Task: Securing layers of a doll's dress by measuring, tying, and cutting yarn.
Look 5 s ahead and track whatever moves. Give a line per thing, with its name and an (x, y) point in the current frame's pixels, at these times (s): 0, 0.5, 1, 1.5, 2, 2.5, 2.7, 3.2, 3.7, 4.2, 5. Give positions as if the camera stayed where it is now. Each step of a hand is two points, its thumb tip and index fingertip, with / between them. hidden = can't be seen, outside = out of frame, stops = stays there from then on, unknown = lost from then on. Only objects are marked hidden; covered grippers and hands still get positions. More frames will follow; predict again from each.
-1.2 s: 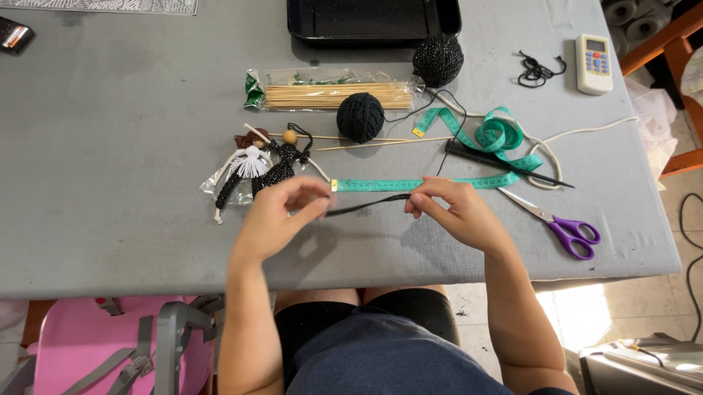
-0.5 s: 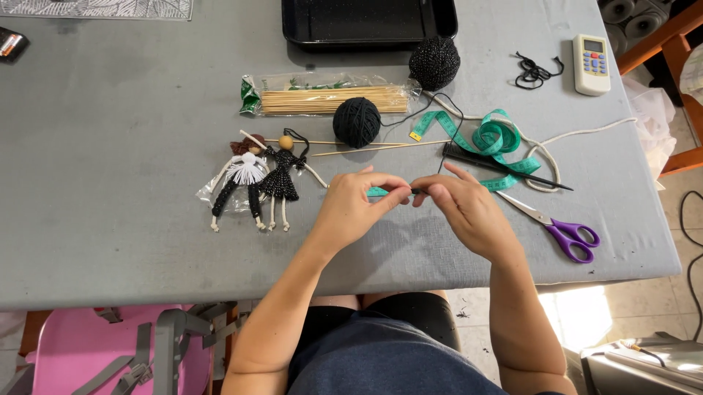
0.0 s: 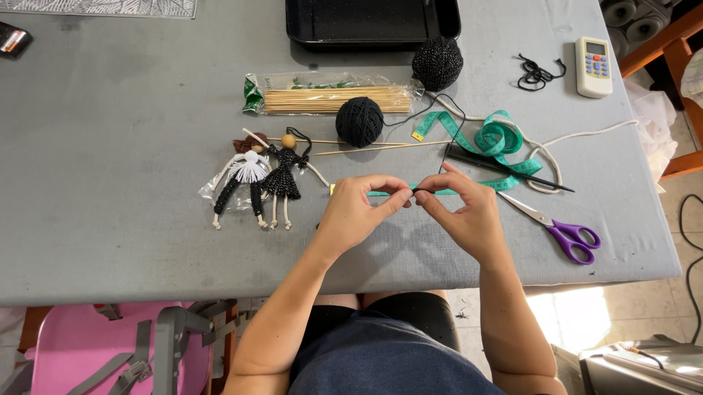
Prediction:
folded bundle of black yarn: (414, 192) (420, 195) (422, 192) (420, 191) (420, 191) (420, 188) (429, 182) (391, 202) (360, 196) (393, 213) (404, 208)
left hand: (409, 196)/(411, 194) (418, 198)/(419, 193) (421, 194)/(422, 188) (424, 191)/(423, 185) (424, 192)/(422, 186) (425, 188)/(423, 181) (427, 182)/(425, 180) (336, 167)/(341, 164) (261, 173)/(269, 168) (406, 225)/(411, 212) (398, 213)/(403, 211)
right hand: (416, 194)/(419, 189) (422, 197)/(424, 193) (422, 190)/(427, 190) (421, 189)/(426, 191) (419, 190)/(425, 193) (419, 194)/(425, 193) (425, 190)/(442, 163) (423, 216)/(415, 239) (424, 205)/(417, 223) (396, 216)/(403, 227) (409, 213)/(406, 207)

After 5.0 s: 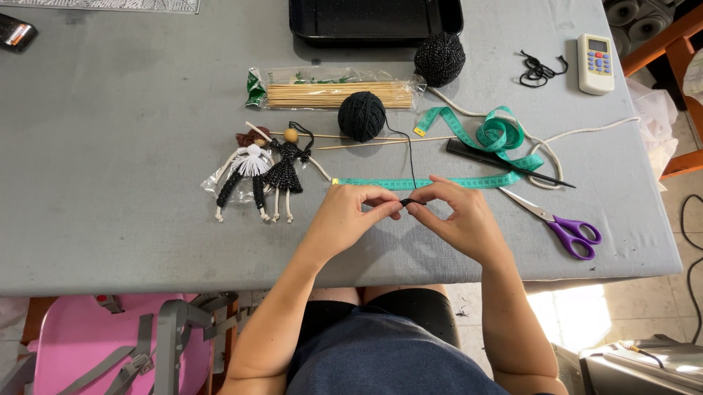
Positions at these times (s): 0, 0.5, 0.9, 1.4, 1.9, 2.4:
folded bundle of black yarn: (405, 203) (406, 206) (343, 218) (303, 219) (394, 205) (395, 205)
left hand: (400, 207)/(405, 205) (403, 210)/(405, 209) (353, 219)/(353, 222) (303, 207)/(312, 211) (398, 207)/(398, 203) (393, 207)/(397, 210)
right hand: (410, 208)/(407, 202) (410, 210)/(410, 205) (428, 203)/(432, 200) (609, 163)/(595, 183) (442, 241)/(438, 201) (402, 210)/(402, 202)

